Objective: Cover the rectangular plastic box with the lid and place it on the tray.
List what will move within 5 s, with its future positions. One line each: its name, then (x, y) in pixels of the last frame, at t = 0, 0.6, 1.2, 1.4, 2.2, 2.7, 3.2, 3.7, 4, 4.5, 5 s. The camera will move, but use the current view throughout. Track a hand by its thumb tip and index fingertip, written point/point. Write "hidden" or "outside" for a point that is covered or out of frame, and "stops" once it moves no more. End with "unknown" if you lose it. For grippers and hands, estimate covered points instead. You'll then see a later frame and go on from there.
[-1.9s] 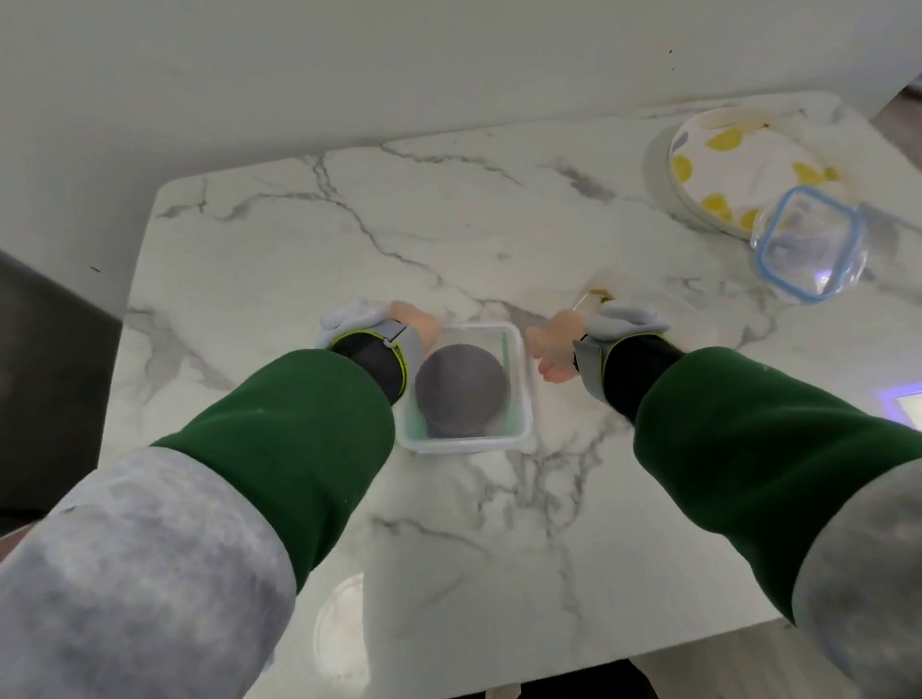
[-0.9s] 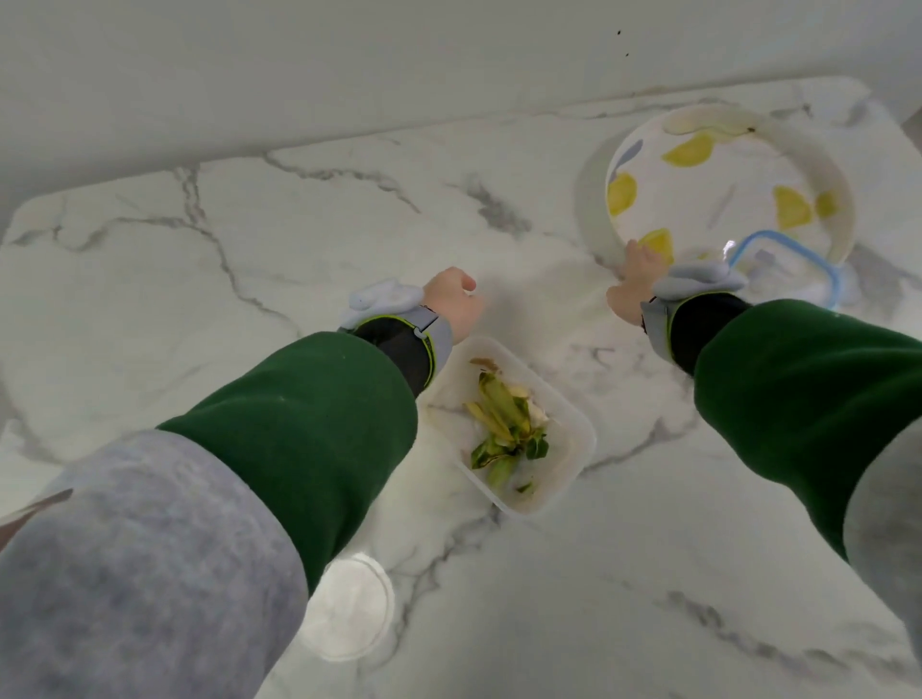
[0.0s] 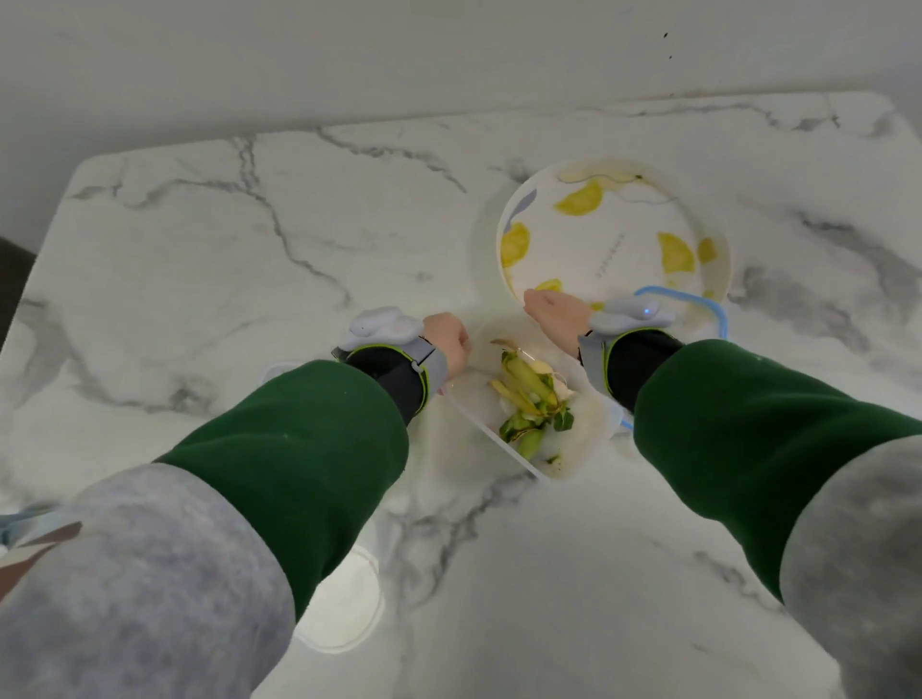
blue-rimmed lid with cactus print: (681, 323) (629, 412) (636, 389) (630, 387) (608, 395) (583, 295) (477, 387) (499, 431) (507, 453) (504, 473) (500, 465)
rectangular plastic box with vegetable scraps: (533, 404) (494, 473) (522, 496) (521, 493) stops
round lemon-print tray: (612, 251) (560, 298) stops
left hand: (463, 348)/(459, 361) (442, 391)/(451, 388) (489, 413)/(485, 408) (484, 409)/(487, 400) (487, 399)/(493, 386) (477, 355)/(495, 384) (430, 408)/(428, 417) (479, 498)/(436, 492) (503, 548)/(444, 530) (456, 531)/(444, 576) (461, 510)/(430, 531)
right hand: (531, 293)/(530, 304) (552, 324)/(539, 339) (653, 375)/(678, 349) (673, 374)/(683, 364) (675, 362)/(679, 360) (690, 285)/(695, 285) (545, 433)/(518, 417) (591, 525)/(581, 403) (582, 473)/(591, 417) (550, 474)/(572, 420) (546, 463)/(569, 432)

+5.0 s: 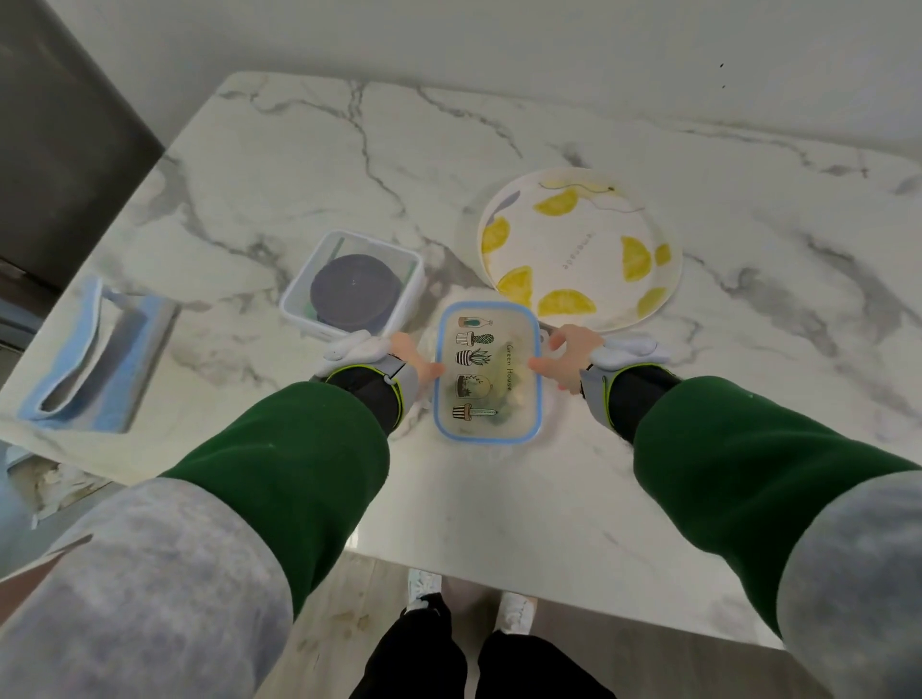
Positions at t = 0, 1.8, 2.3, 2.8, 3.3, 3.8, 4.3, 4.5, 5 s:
blue-rimmed lid with cactus print: (487, 372) (493, 369) (512, 403) (514, 403) (514, 402) (512, 383) (511, 381) (512, 382) (515, 319)
rectangular plastic box with vegetable scraps: (487, 382) (493, 380) (512, 409) (513, 410) (513, 410) (511, 392) (510, 390) (511, 390) (514, 332)
left hand: (445, 366)/(416, 382) (466, 369)/(435, 362) (463, 378)/(448, 364) (467, 384)/(441, 375) (482, 387)/(443, 385) (481, 386)/(437, 382) (480, 385)/(434, 377) (476, 385)/(435, 381) (473, 302)/(448, 321)
right hand: (523, 359)/(550, 349) (537, 360)/(542, 357) (536, 356)/(526, 346) (558, 412)/(596, 453) (559, 409)/(580, 427) (560, 371)/(592, 383) (572, 372)/(577, 385) (572, 371)/(589, 393) (570, 290)/(586, 325)

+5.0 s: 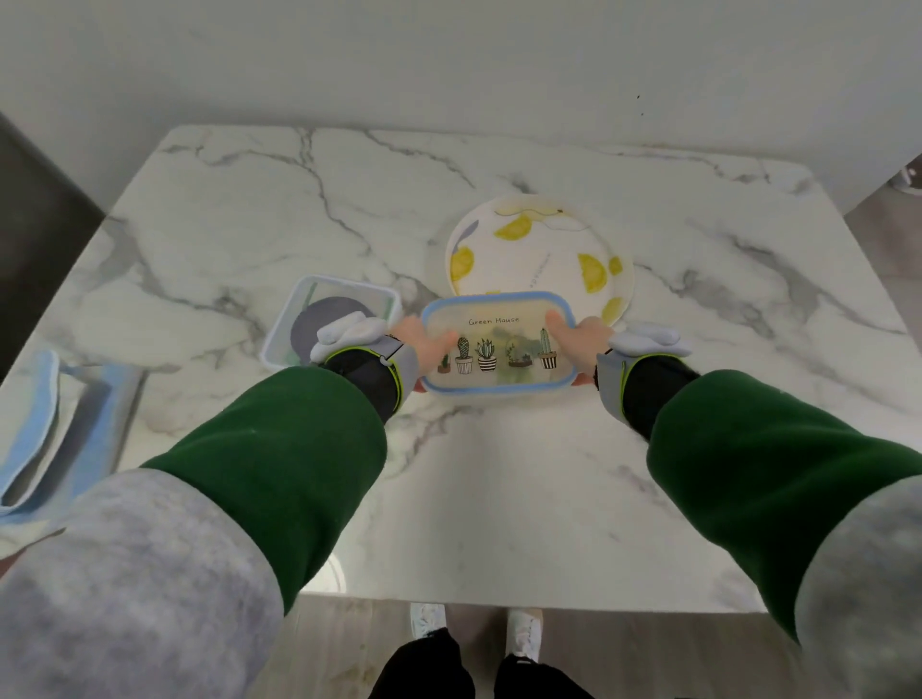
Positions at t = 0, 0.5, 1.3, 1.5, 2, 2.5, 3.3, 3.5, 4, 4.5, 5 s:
blue-rimmed lid with cactus print: (498, 343) (518, 270) (536, 214) (536, 211) stops
rectangular plastic box with vegetable scraps: (498, 356) (517, 290) (536, 227) (536, 224) (540, 216) stops
square container with purple disc: (330, 327) (330, 327) (330, 327) (330, 327) (337, 337) (344, 346) (436, 290) (500, 283) (540, 288) (549, 289) (549, 293)
left hand: (458, 332)/(434, 353) (470, 253)/(465, 271) (511, 198)/(494, 208) (509, 201)/(493, 208) (457, 222)/(444, 216) (309, 287)/(287, 312) (383, 250)/(372, 277) (450, 247)/(447, 278) (503, 253)/(510, 277) (518, 288)/(501, 288) (511, 298)/(500, 287)
right hand: (545, 311)/(562, 340) (570, 255)/(579, 272) (578, 205)/(581, 215) (576, 204)/(578, 208) (528, 206)/(530, 196) (395, 286)/(392, 272) (473, 256)/(472, 274) (542, 242)/(535, 261) (587, 250)/(589, 252) (588, 246)/(588, 253) (594, 250)/(589, 262)

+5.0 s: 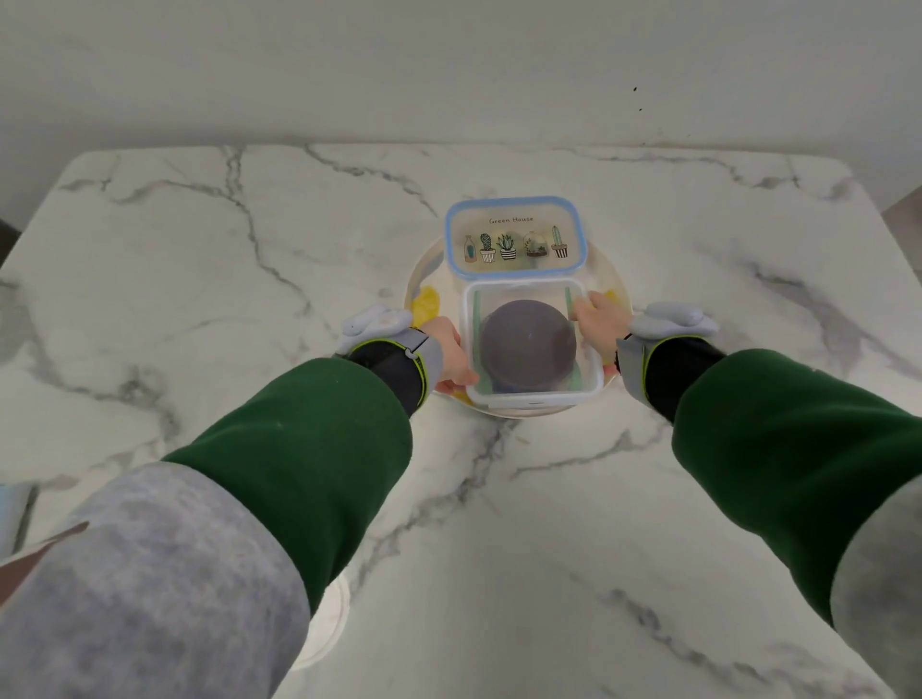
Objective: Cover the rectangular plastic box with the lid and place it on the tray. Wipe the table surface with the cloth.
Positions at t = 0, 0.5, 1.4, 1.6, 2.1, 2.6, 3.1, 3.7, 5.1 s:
square container with purple disc: (529, 344) (532, 343) (546, 330) stops
blue and white striped cloth: (14, 516) (14, 516) (14, 516) (14, 516) (14, 516) (57, 540) (54, 492) (107, 380) (208, 317)
left hand: (473, 380)/(462, 359) (480, 375)/(461, 355) (167, 411)/(178, 416) (97, 447)/(108, 455) outside outside outside outside (13, 346)/(28, 345)
right hand: (579, 305)/(574, 314) (574, 291)/(587, 297) (214, 386)/(231, 352) (176, 406)/(195, 372) (14, 495)/(41, 452) outside/(27, 534) outside outside/(69, 351) (119, 277)/(158, 274)

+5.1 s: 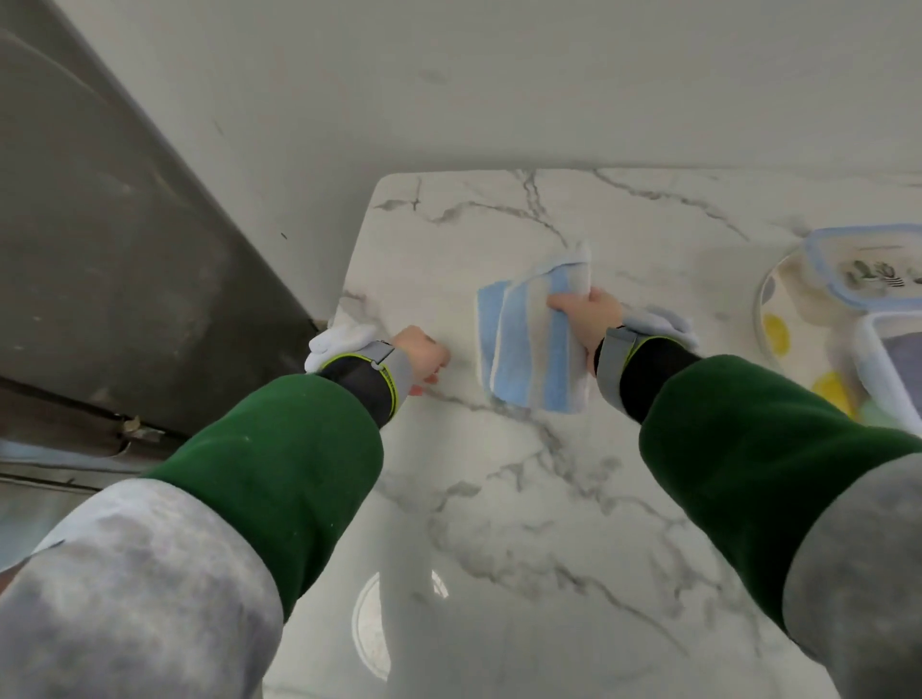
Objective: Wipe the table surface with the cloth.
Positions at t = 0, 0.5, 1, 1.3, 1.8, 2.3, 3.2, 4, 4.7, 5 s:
blue and white striped cloth: (536, 334) (473, 260) (453, 243) (442, 209) (402, 193) (418, 201) (531, 245) (597, 266) (614, 201) (607, 193)
left hand: (440, 358)/(446, 358) (369, 269)/(371, 268) (362, 239)/(348, 245) (373, 227)/(360, 248) (371, 218)/(362, 247) (375, 215)/(362, 245) (359, 218)/(353, 245) (451, 243)/(441, 246) (527, 261)/(503, 230) (527, 265)/(503, 232)
right hand: (547, 297)/(554, 294) (444, 290)/(457, 255) (430, 286)/(447, 241) (415, 238)/(434, 206) (380, 215)/(386, 187) (394, 231)/(400, 203) (500, 251)/(529, 227) (553, 264)/(586, 242) (573, 213)/(587, 185) (573, 204)/(578, 178)

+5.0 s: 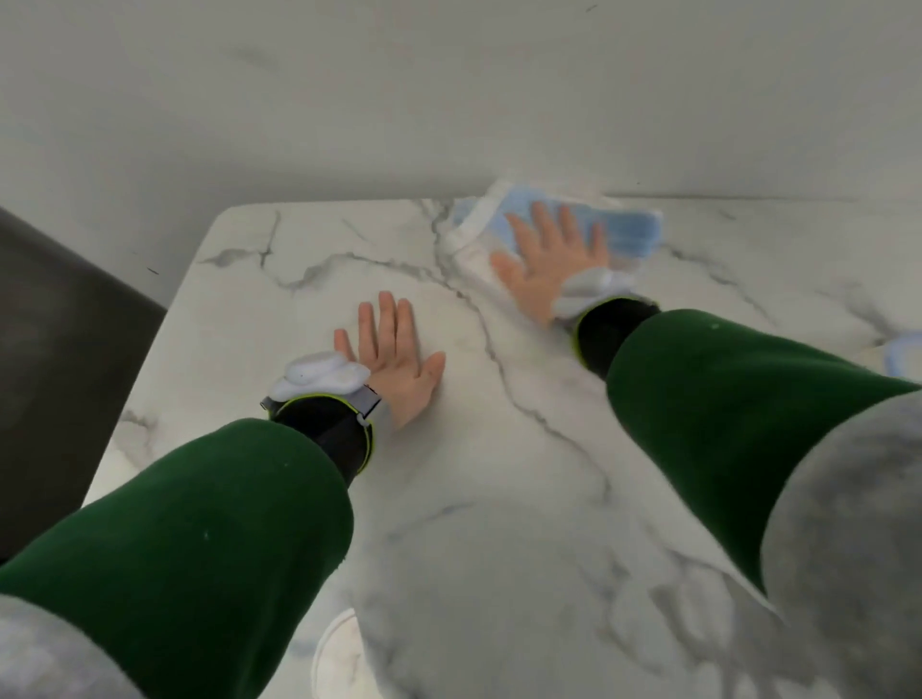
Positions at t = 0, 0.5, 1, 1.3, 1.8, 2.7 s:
blue and white striped cloth: (550, 245) (578, 300) (548, 427) (692, 455) (712, 517) (693, 559)
left hand: (431, 351)/(398, 298) (294, 332)/(311, 315) (482, 349)/(436, 329) (555, 406)/(515, 370) (615, 476)/(586, 490) (702, 576)/(673, 490)
right hand: (501, 257)/(514, 213) (519, 315)/(535, 262) (475, 472)/(477, 400) (638, 463)/(665, 398) (660, 536)/(686, 462) (854, 555)/(841, 501)

